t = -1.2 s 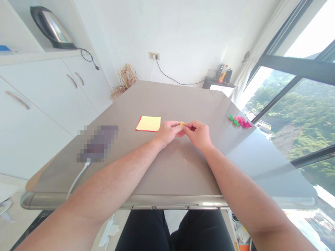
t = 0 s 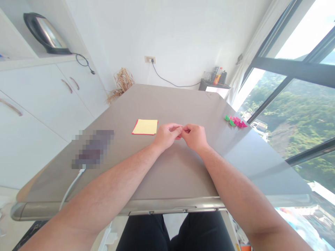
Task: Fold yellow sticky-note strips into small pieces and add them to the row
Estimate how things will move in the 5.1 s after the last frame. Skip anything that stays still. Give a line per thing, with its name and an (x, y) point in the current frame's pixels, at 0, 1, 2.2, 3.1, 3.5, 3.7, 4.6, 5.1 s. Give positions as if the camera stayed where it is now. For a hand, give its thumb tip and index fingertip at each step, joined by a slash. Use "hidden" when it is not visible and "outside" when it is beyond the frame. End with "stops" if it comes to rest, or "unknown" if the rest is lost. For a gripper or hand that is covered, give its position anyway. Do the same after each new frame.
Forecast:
small folded yellow paper piece: hidden (181, 127) hidden (178, 130) (176, 128) (180, 125) (227, 121) (227, 121)
left hand: (184, 129)/(184, 127) (185, 129)/(181, 126) (185, 129)/(184, 132) (175, 126)/(177, 125) (174, 123)/(177, 124) (171, 121)/(175, 124) (180, 130)/(178, 132) (180, 131)/(178, 132)
right hand: (182, 131)/(183, 135) (183, 130)/(180, 129) (181, 132)/(180, 136) (180, 133)/(180, 132) (183, 131)/(180, 134) (186, 129)/(183, 133) (231, 125)/(227, 125) (231, 125)/(227, 125)

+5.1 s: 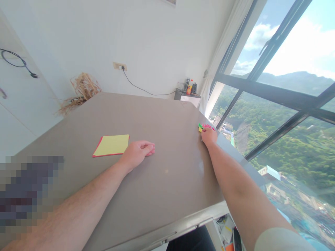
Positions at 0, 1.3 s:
right hand: (204, 133)/(201, 132) (150, 142)/(150, 144)

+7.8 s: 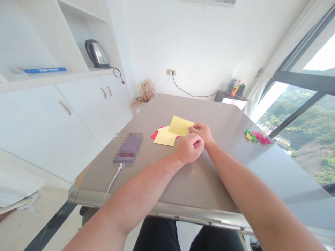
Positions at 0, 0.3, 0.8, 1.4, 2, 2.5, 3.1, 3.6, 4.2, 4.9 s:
yellow sticky-note sheet: hidden (204, 133) (201, 138) (198, 132) (201, 134) (200, 135) (200, 135) (200, 135) (199, 135) (204, 144)
left hand: (201, 142)/(199, 147) (193, 133)/(191, 131) (195, 133)/(191, 135) (193, 135)/(190, 132) (199, 132)/(194, 131) (197, 133)/(193, 132) (196, 132)/(193, 132) (197, 132)/(193, 132) (194, 132)/(191, 133) (203, 138)/(200, 139)

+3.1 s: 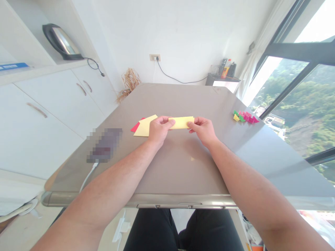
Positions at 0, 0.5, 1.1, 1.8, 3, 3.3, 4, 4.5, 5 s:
yellow sticky-note sheet: (181, 123) (181, 122) (180, 123) (186, 131) (185, 131) (185, 130) (188, 129) (190, 125) (192, 122)
left hand: (176, 120)/(173, 120) (176, 120)/(173, 121) (174, 120)/(172, 121) (184, 125)/(182, 126) (179, 120)/(179, 123) (180, 120)/(179, 122) (186, 125)/(182, 130) (188, 129)/(185, 135) (185, 130)/(184, 133)
right hand: (187, 123)/(190, 126) (187, 123)/(190, 126) (187, 123)/(190, 124) (184, 125)/(187, 129) (185, 121)/(188, 125) (184, 121)/(188, 126) (188, 119)/(192, 124) (192, 117)/(197, 122) (196, 115)/(200, 120)

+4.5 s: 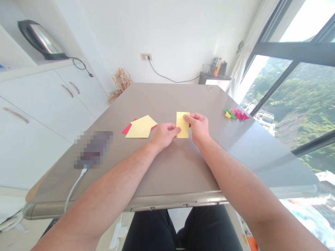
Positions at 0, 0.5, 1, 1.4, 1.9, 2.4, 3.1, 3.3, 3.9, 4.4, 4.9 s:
yellow sticky-note sheet: (183, 125) (185, 121) (178, 118) (174, 122) (175, 130) (167, 124) (175, 130) (177, 128) (174, 135) (172, 135) (171, 134)
left hand: (181, 129)/(178, 134) (178, 130)/(177, 133) (168, 120)/(167, 122) (167, 121)/(167, 124) (171, 125)/(173, 127) (160, 121)/(160, 123) (170, 126)/(169, 128) (167, 125)/(166, 127) (173, 129)/(173, 131) (172, 129)/(173, 131) (171, 128)/(172, 130)
right hand: (185, 116)/(189, 122) (188, 114)/(192, 119) (185, 117)/(188, 120) (179, 123)/(180, 115) (176, 126)/(177, 130) (188, 117)/(189, 119) (180, 125)/(181, 127) (181, 123)/(183, 126) (177, 128)/(178, 129) (177, 129)/(176, 128) (178, 128)/(175, 128)

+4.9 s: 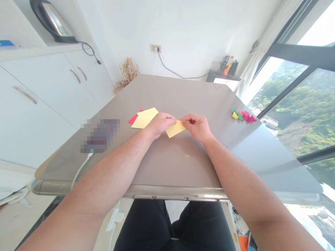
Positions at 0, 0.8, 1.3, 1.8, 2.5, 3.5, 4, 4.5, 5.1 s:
right hand: (184, 123)/(180, 123) (180, 126)/(180, 123) (180, 127)/(182, 125) (180, 126)/(182, 125) (180, 127)/(181, 125) (185, 128)/(185, 130) stops

